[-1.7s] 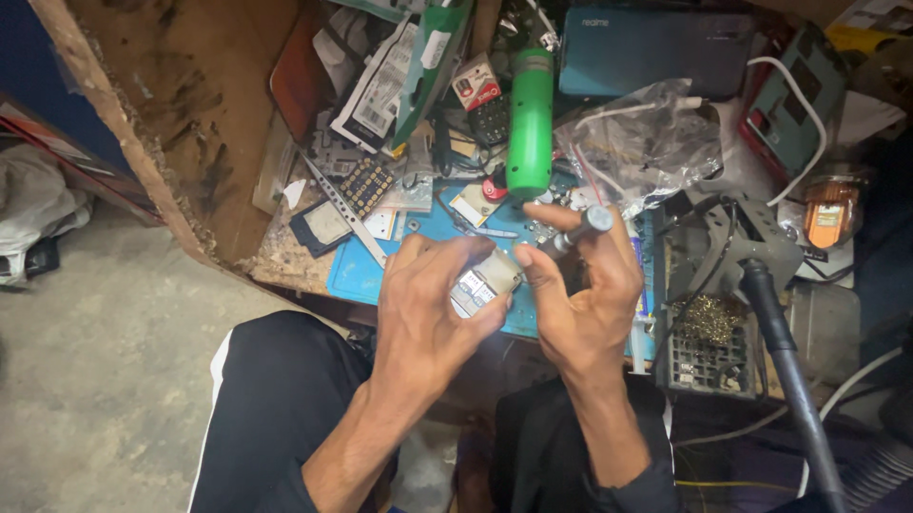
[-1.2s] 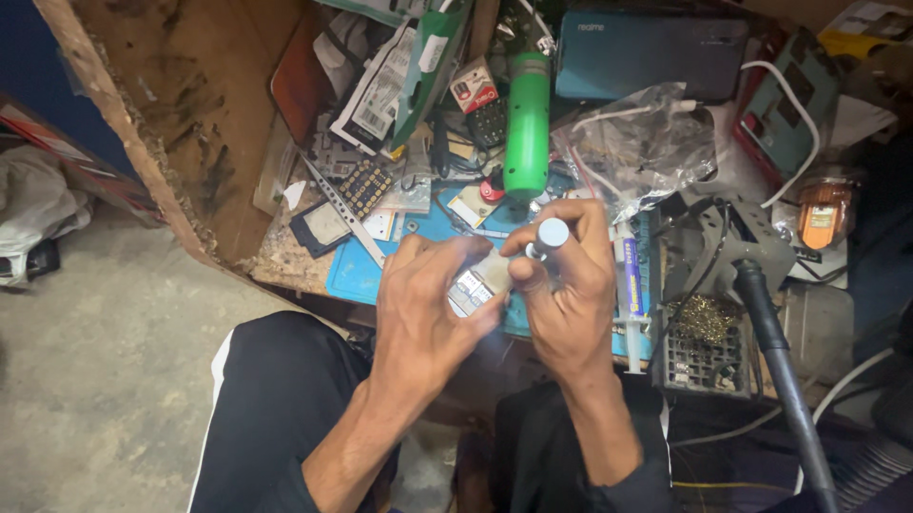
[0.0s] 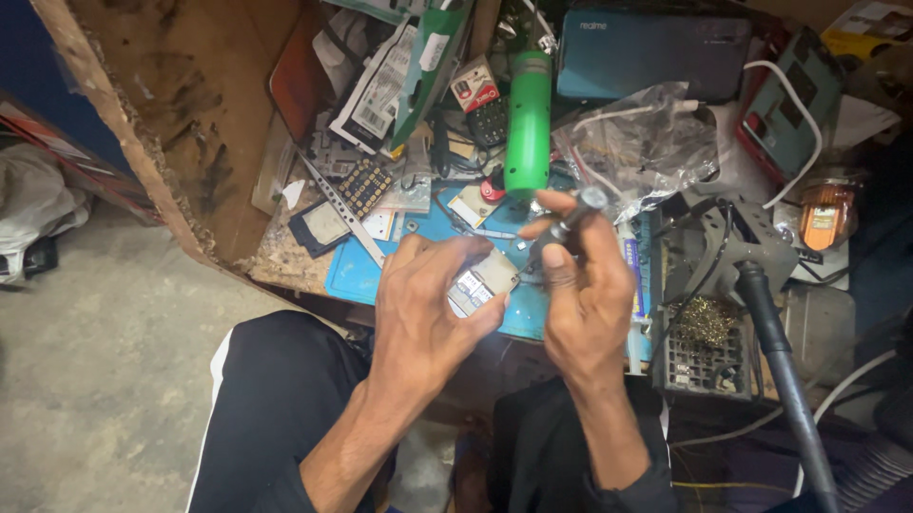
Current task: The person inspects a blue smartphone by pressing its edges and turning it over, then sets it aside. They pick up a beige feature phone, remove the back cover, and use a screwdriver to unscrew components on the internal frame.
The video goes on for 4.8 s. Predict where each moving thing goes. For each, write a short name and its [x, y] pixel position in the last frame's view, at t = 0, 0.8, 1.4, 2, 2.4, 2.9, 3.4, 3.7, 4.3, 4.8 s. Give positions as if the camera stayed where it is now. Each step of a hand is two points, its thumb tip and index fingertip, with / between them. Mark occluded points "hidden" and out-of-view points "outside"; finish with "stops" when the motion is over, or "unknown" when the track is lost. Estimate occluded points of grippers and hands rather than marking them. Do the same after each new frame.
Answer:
silver precision screwdriver: [558, 232] [559, 244] [567, 257] [566, 245] [560, 239] [577, 235] [570, 237] [581, 255] [579, 237] [580, 234]
right hand: [544, 238]/[546, 197] [523, 258]/[544, 227] [517, 255]/[541, 236] [525, 250]/[552, 227] [525, 252]/[548, 212] [561, 254]/[566, 209] [560, 242]/[560, 209] [531, 249]/[556, 217] [542, 245]/[566, 203] [562, 244]/[593, 188]

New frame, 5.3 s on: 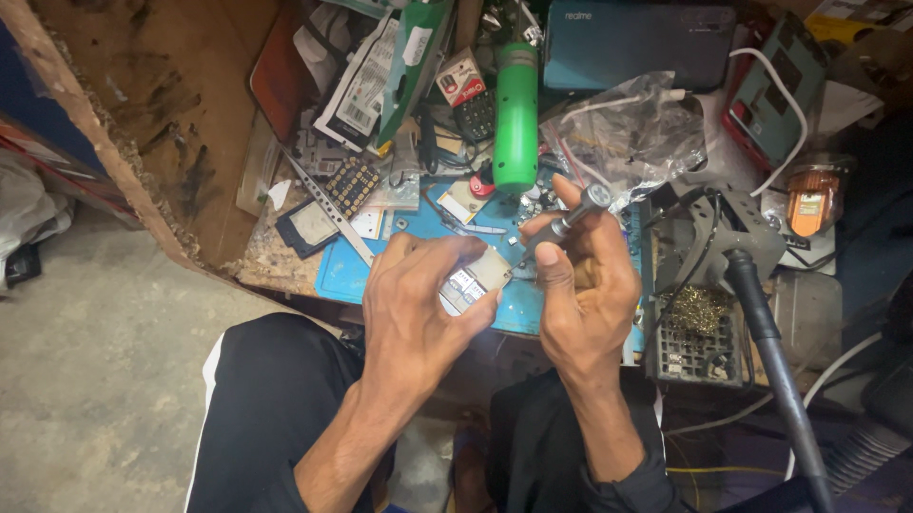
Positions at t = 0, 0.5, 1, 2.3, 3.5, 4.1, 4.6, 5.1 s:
beige feature phone: [474, 281] [474, 282] [473, 282] [478, 284] [478, 282] [477, 282] [463, 277] [450, 266]
silver precision screwdriver: [558, 228] [555, 234] [550, 238] [566, 231] [564, 243] [600, 234] [594, 237] [566, 255]
left hand: [500, 303]/[477, 249] [500, 302]/[477, 249] [500, 303]/[478, 251] [505, 305]/[481, 255] [505, 305]/[483, 253] [503, 306]/[481, 252] [487, 293]/[467, 256] [478, 286]/[474, 265]
right hand: [540, 240]/[562, 185] [527, 247]/[547, 198] [526, 244]/[526, 218] [552, 234]/[548, 196] [520, 249]/[530, 230] [586, 233]/[606, 185] [574, 234]/[597, 191] [535, 259]/[558, 224]

